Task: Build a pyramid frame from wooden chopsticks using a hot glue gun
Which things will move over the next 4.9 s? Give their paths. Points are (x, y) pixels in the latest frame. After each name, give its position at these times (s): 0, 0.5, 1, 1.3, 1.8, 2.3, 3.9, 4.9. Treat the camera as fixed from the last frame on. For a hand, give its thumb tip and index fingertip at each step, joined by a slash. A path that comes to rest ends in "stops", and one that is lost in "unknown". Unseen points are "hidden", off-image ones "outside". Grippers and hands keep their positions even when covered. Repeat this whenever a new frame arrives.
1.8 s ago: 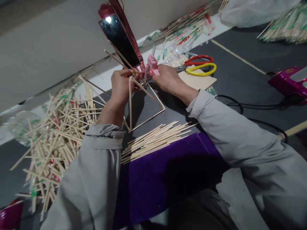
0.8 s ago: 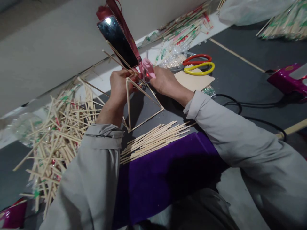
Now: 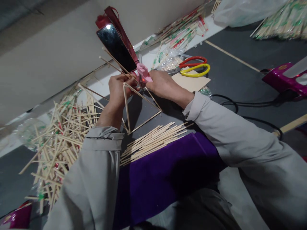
pink hot glue gun: (143, 73) (144, 72) (144, 71) (144, 70) (143, 71) (143, 71) (144, 63) (162, 50)
right hand: (149, 82)/(148, 81) (150, 82)/(148, 79) (149, 82)/(149, 78) (150, 81)/(148, 78) (149, 82)/(147, 78) (149, 82)/(148, 78) (146, 74)/(147, 78) (164, 68)/(162, 63)

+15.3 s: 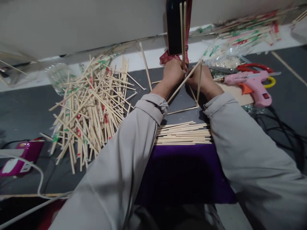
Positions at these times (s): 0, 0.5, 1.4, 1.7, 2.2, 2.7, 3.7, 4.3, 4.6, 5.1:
wooden chopstick: (185, 37) (184, 43) (182, 40) (184, 39) (183, 40) (185, 38) (185, 40) (183, 43) (185, 39) (193, 36)
left hand: (183, 72)/(186, 72) (184, 69)/(185, 73) (182, 72)/(185, 72) (183, 72)/(185, 72) (188, 70)/(184, 73) (187, 71)/(185, 72) (181, 70)/(185, 72) (184, 71)/(185, 73) (187, 67)/(183, 72) (184, 67)/(185, 71)
right hand: (186, 78)/(186, 79) (184, 76)/(184, 78) (188, 73)/(187, 77) (186, 69)/(187, 75) (183, 74)/(185, 77) (181, 72)/(184, 74) (184, 72)/(184, 75) (184, 75)/(183, 77) (185, 75)/(184, 76) (187, 73)/(186, 72)

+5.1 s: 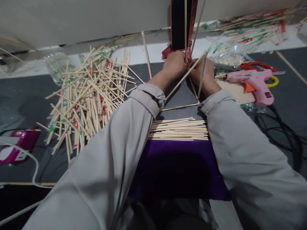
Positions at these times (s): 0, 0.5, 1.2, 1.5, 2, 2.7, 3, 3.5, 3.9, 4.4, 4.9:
wooden chopstick: (197, 31) (192, 30) (193, 28) (192, 30) (194, 29) (196, 33) (198, 34) (200, 37) (202, 36) (201, 36) (199, 35)
right hand: (189, 70)/(188, 69) (188, 71)/(187, 70) (189, 71)/(188, 71) (189, 73)/(189, 73) (191, 72)/(188, 75) (190, 73)/(187, 75) (190, 74)/(187, 75) (188, 72)/(187, 75) (189, 72)/(189, 75) (188, 72)/(187, 73) (188, 70)/(187, 70)

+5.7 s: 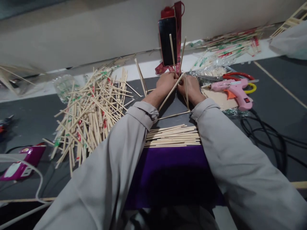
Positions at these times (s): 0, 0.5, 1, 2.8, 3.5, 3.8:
wooden chopstick: (173, 57) (172, 60) (169, 63) stops
wooden chopstick: (182, 58) (181, 62) (179, 64) (179, 64) (181, 55) (180, 55)
left hand: (177, 80)/(177, 82) (173, 74)/(175, 74) (164, 60)/(170, 54) unknown
right hand: (178, 84)/(178, 84) (177, 77)/(177, 79) (187, 64)/(186, 67) unknown

